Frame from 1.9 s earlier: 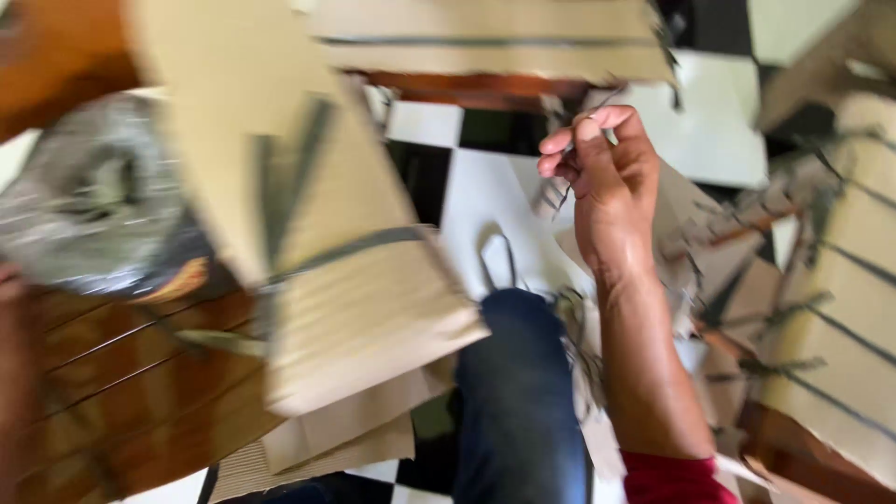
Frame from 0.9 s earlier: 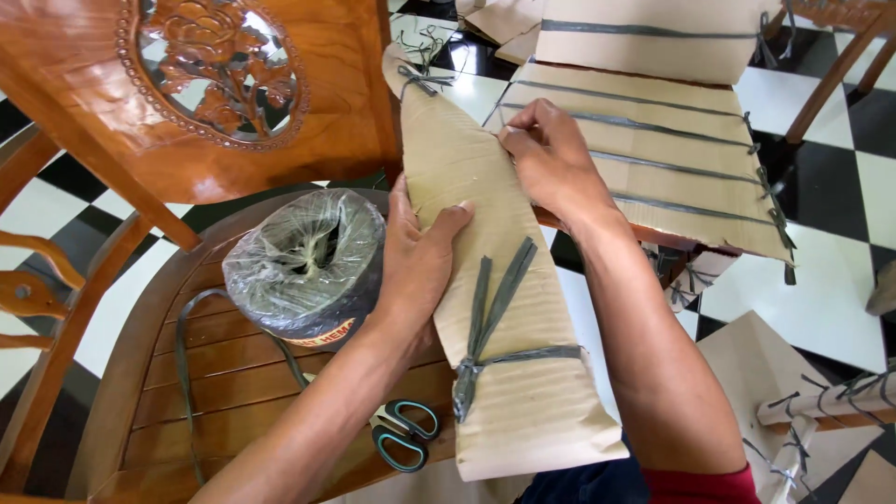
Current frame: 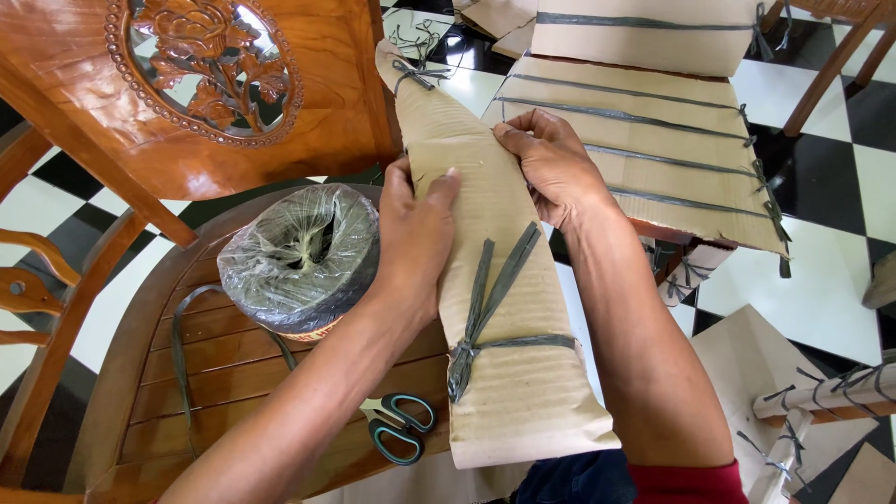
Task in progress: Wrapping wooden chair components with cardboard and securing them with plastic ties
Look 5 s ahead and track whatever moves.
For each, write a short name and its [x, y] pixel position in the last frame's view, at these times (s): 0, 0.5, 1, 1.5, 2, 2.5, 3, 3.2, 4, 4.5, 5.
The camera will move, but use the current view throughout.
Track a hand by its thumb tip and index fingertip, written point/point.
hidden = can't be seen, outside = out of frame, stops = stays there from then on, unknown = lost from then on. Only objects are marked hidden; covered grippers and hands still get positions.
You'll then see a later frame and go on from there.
short grey plastic tie: [504, 120] [536, 112] [508, 130] [516, 139] [513, 145] [515, 149] [515, 165] [515, 171] [514, 192] hidden hidden
long corrugated cardboard wrap: [493, 263] [492, 266] [496, 260] [500, 272] [489, 280] [479, 277] [486, 270] stops
left hand: [450, 173]/[432, 157] [463, 193]/[433, 152] [476, 183]/[424, 141] [509, 269]/[437, 186] [451, 208]/[469, 161] [444, 179]/[445, 174] [436, 180]/[446, 178] [436, 184]/[446, 185] [451, 203]/[464, 193] [461, 216]/[465, 209] [431, 202]/[435, 191]
right hand: [508, 133]/[509, 135] [542, 122]/[537, 117] [512, 138]/[511, 146] [517, 146]/[513, 154] [520, 156]/[514, 162] [517, 159]/[509, 169] [522, 193]/[521, 179] [534, 194]/[533, 180] [479, 237]/[477, 233] [468, 218]/[466, 218] [521, 192]/[516, 195]

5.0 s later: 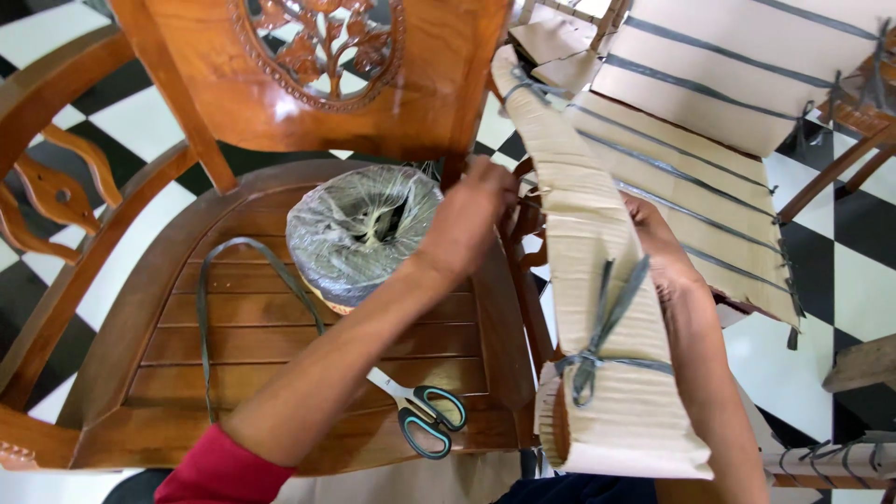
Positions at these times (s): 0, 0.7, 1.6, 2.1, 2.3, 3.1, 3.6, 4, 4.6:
short grey plastic tie: hidden [640, 162] [569, 165] [575, 169] [571, 171] [564, 149] [571, 159] [596, 139] [587, 145]
left hand: [509, 200]/[514, 191] [552, 135]/[539, 138] [552, 163]/[538, 160] [543, 148]/[534, 146] [549, 122]/[547, 119] [550, 171]/[546, 138] [553, 191]/[548, 172] [590, 161]/[592, 118] [592, 177]/[588, 127]
right hand: [593, 210]/[586, 212] [639, 164]/[630, 156] [583, 132]/[584, 140] [596, 133]/[593, 143] [584, 142]/[583, 152] [565, 150]/[556, 179] [588, 131]/[572, 160] [597, 120]/[577, 147] [587, 131]/[573, 148]

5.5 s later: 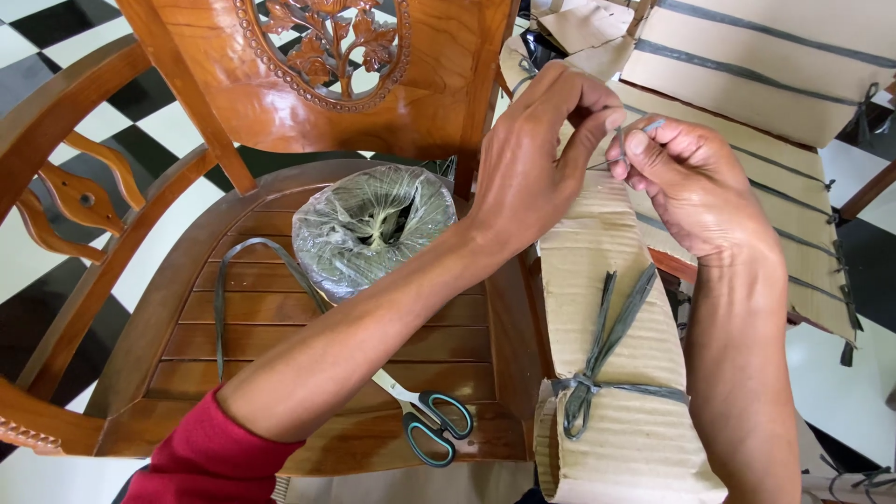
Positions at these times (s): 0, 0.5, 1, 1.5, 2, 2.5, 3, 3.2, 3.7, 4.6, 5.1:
short grey plastic tie: [620, 146] [607, 159] [607, 147] [603, 147] [614, 161] [618, 168] [608, 172] [614, 155] [627, 170] [630, 155] [621, 158]
left hand: [602, 118]/[606, 114] [590, 160]/[602, 117] [600, 146]/[614, 134] [594, 137]/[591, 141] [590, 132]/[561, 151] [602, 125]/[581, 145] [603, 137]/[585, 152] [620, 135]/[596, 137] [686, 107]/[652, 111] [610, 166]/[612, 160] [608, 161]/[613, 158]
right hand: [630, 141]/[619, 153] [628, 158]/[623, 151] [616, 150]/[622, 148] [623, 148]/[628, 143] [649, 166]/[655, 173] [649, 176]/[649, 187] [641, 144]/[637, 154] [618, 149]/[625, 151] [623, 166]/[611, 153] [633, 152]/[638, 158] [633, 159]/[629, 160]

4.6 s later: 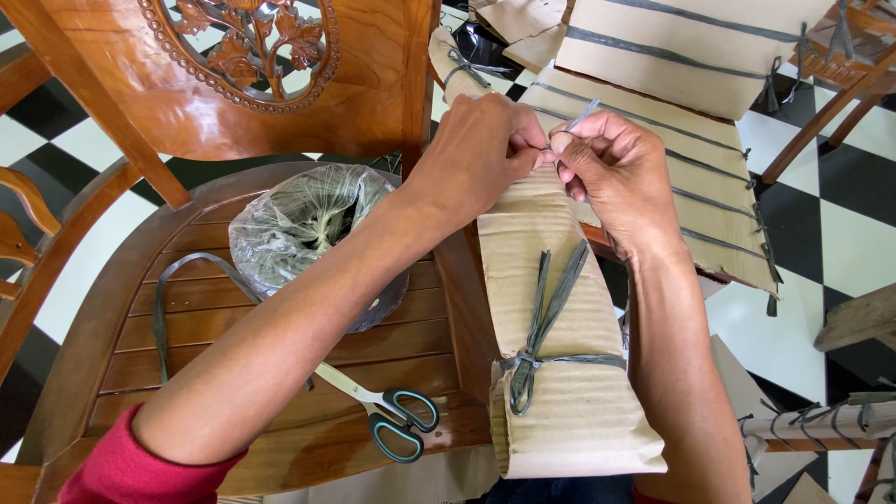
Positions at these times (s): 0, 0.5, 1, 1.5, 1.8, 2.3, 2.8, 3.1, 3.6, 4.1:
left hand: [534, 156]/[535, 150] [532, 151]/[537, 148] [521, 149]/[520, 125] [532, 154]/[532, 154] [532, 158]/[533, 159] [527, 155]/[531, 155] [522, 153]/[528, 148] [521, 151]/[529, 149] [514, 151]/[517, 147] [516, 153]/[519, 148]
right hand: [555, 141]/[560, 147] [556, 147]/[553, 149] [563, 155]/[554, 157] [566, 151]/[557, 160] [552, 134]/[551, 152] [557, 156]/[537, 137] [548, 148]/[542, 147] [548, 161]/[532, 142] [555, 150]/[549, 148] [548, 154]/[543, 143]

